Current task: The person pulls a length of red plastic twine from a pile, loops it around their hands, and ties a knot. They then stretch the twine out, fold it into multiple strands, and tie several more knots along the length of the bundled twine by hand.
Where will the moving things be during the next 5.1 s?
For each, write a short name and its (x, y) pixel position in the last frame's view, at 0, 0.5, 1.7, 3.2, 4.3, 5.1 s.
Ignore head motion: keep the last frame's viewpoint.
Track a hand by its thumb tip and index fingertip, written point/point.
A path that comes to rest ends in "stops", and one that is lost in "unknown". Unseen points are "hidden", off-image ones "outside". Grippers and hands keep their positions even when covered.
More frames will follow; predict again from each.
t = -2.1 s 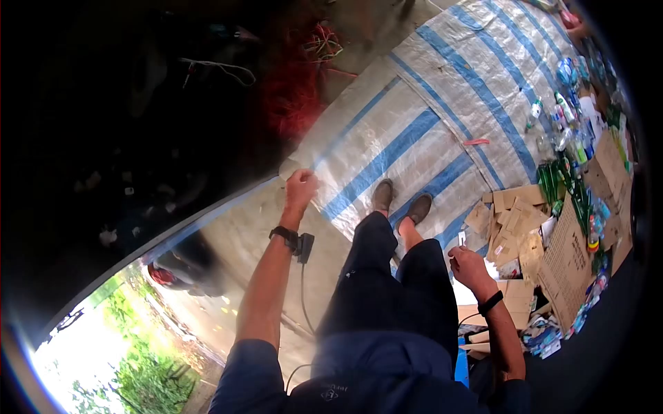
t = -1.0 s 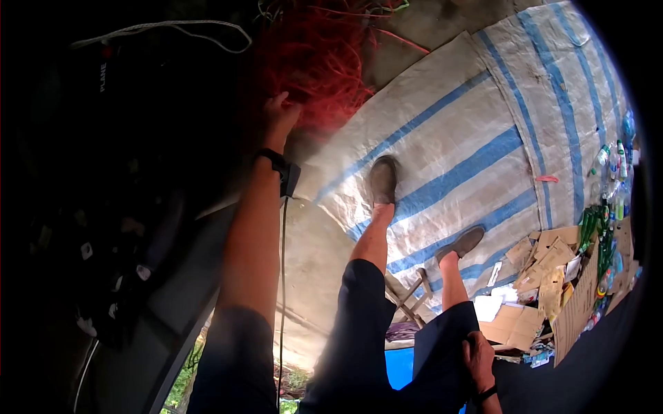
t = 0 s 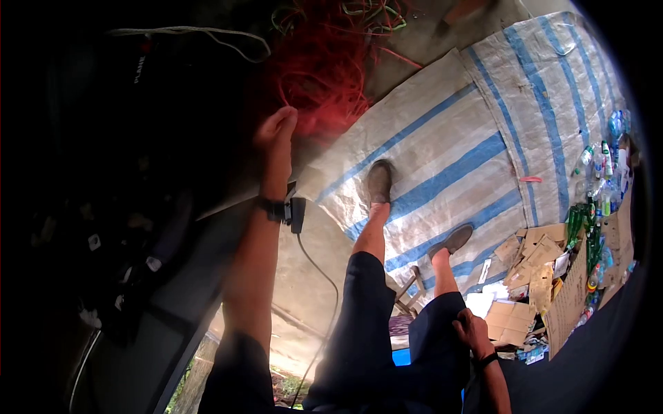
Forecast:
length of red plastic twine: (295, 93) (221, 136) (307, 356) (482, 287) (506, 312) (544, 320)
left hand: (293, 114)/(288, 103) (198, 202)/(186, 194) (165, 370)/(142, 299) (160, 222)/(161, 213) (290, 256)/(290, 252) (267, 248)/(265, 259)
right hand: (456, 320)/(462, 314) (448, 300)/(451, 296) (385, 344)/(370, 325) (601, 264)/(596, 242) (606, 300)/(603, 299) (598, 316)/(593, 309)

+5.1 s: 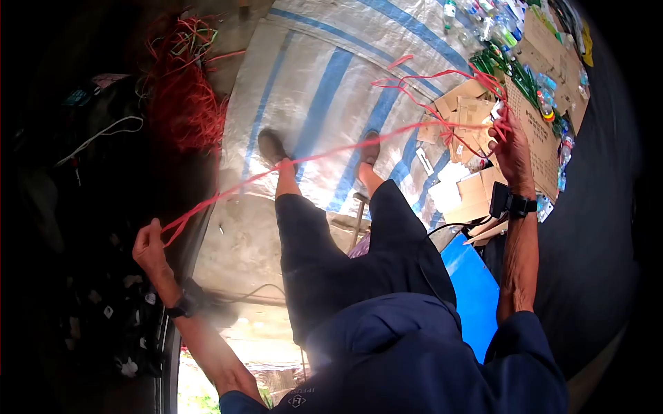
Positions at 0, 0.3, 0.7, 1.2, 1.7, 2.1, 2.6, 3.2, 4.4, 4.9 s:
length of red plastic twine: (363, 144) (371, 146) (380, 128) (370, 107) (352, 121) (353, 131) (349, 129) (349, 130) (347, 125) (353, 128)
left hand: (153, 217)/(159, 225) (149, 219)/(154, 226) (159, 213)/(157, 213) (386, 134)/(380, 115) (366, 136)/(366, 128) (363, 148)/(364, 139) (360, 159)/(363, 154) (354, 151)/(359, 156) (347, 134)/(356, 143) (348, 137)/(360, 145)
right hand: (513, 111)/(501, 108) (497, 113)/(487, 115) (485, 111)/(478, 113) (407, 124)/(389, 119) (391, 137)/(378, 147) (387, 137)/(390, 120) (374, 141)/(370, 146) (376, 133)/(367, 143) (365, 140)/(361, 136) (380, 124)/(377, 132)

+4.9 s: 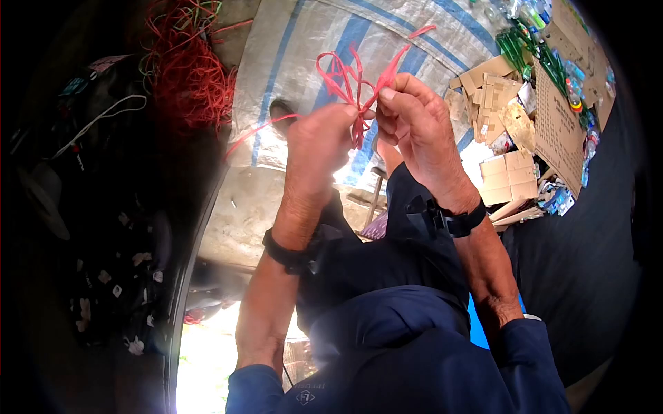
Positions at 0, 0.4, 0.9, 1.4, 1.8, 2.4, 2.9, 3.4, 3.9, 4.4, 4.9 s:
length of red plastic twine: (354, 95) (355, 100) (351, 104) (357, 117) (355, 132) (359, 136) (376, 126) (401, 106) (411, 123) (401, 131) (409, 123)
left hand: (349, 106)/(364, 117) (343, 113)/(355, 127) (351, 126)/(361, 131) (341, 125)/(353, 136) (337, 137)/(349, 139) (337, 135)/(346, 140) (336, 144)/(341, 141) (367, 140)/(368, 95) (402, 129)/(417, 103) (387, 138)/(388, 140) (369, 148)/(373, 151)
right hand: (389, 91)/(384, 101) (413, 66)/(409, 71) (362, 98)/(360, 111) (386, 83)/(377, 90) (421, 60)/(406, 81) (460, 43)/(439, 54) (491, 49)/(473, 58) (473, 72)/(456, 84) (468, 79)/(454, 96) (505, 76)/(497, 89) (515, 84)/(507, 93)

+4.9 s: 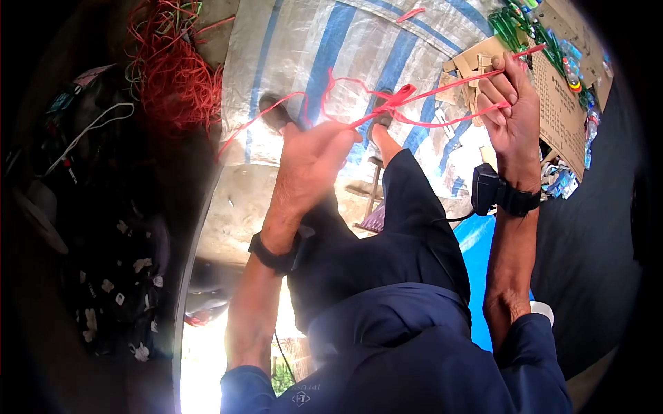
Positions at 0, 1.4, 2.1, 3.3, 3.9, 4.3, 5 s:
length of red plastic twine: (392, 103) (361, 125) (385, 177) (374, 158) (268, 137) (239, 279) (226, 243)
left hand: (349, 135)/(355, 138) (360, 184)/(369, 168) (338, 199)/(343, 189) (251, 201)/(262, 195) (260, 204)/(277, 182) (139, 269)/(151, 269) (102, 305)/(102, 296)
right hand: (509, 54)/(501, 64) (376, 152)/(366, 94) (430, 158)/(423, 147) (503, 135)/(500, 137) (293, 234)/(298, 223) (298, 263)/(299, 258) (426, 151)/(433, 147)

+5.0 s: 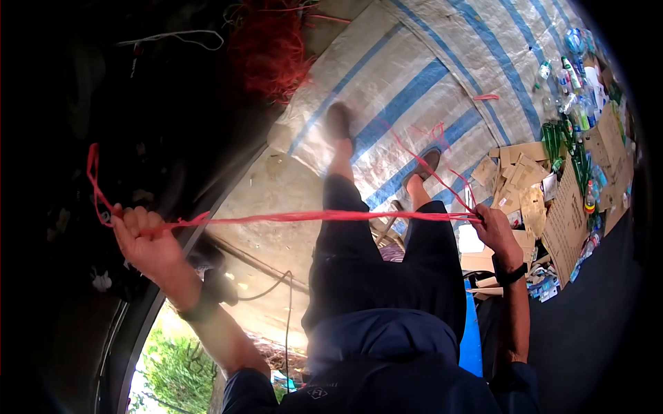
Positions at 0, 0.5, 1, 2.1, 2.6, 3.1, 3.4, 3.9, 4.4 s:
length of red plastic twine: (316, 215) (399, 192) (375, 194) (353, 180) (414, 188) (446, 228) (461, 240) (450, 228) (466, 235)
left hand: (114, 212)/(120, 202) (292, 170)/(300, 165) (391, 233)/(387, 225) (317, 187)/(331, 190) (404, 210)/(402, 211) (433, 243)/(431, 245) (464, 261)/(460, 255) (455, 232)/(454, 228) (442, 212)/(437, 204)
right hand: (471, 214)/(477, 214) (436, 236)/(444, 236) (391, 235)/(399, 234) (399, 235)/(408, 229) (407, 234)/(410, 234) (444, 267)/(445, 264) (440, 273)/(440, 271) (459, 263)/(461, 262) (501, 251)/(501, 250)

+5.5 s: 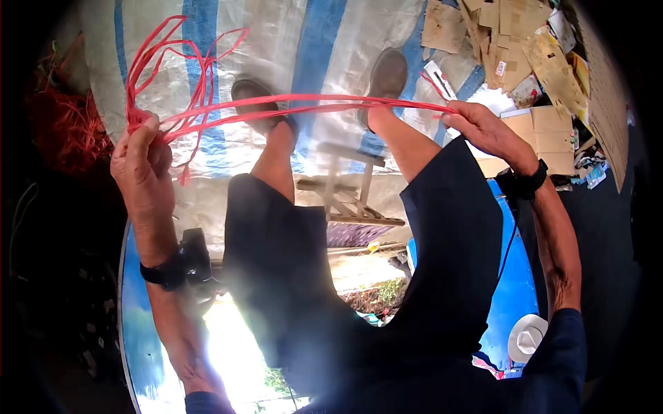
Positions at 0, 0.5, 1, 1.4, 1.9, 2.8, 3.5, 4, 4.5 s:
length of red plastic twine: (249, 109) (260, 82) (267, 45) (283, 88) (299, 148) (300, 187) (339, 128) (388, 161) (277, 65)
left hand: (150, 120)/(152, 124) (180, 89)/(182, 89) (175, 69)/(177, 68) (115, 151)/(115, 140) (76, 258)/(66, 250) (49, 270)/(47, 261) (78, 294)/(75, 287) (122, 330)/(118, 325) (163, 304)/(163, 301)
right hand: (449, 114)/(451, 122) (429, 75)/(436, 79) (445, 46)/(448, 50) (534, 87)/(525, 95) (572, 125)/(565, 125) (568, 116)/(561, 115) (558, 78)/(551, 79) unknown

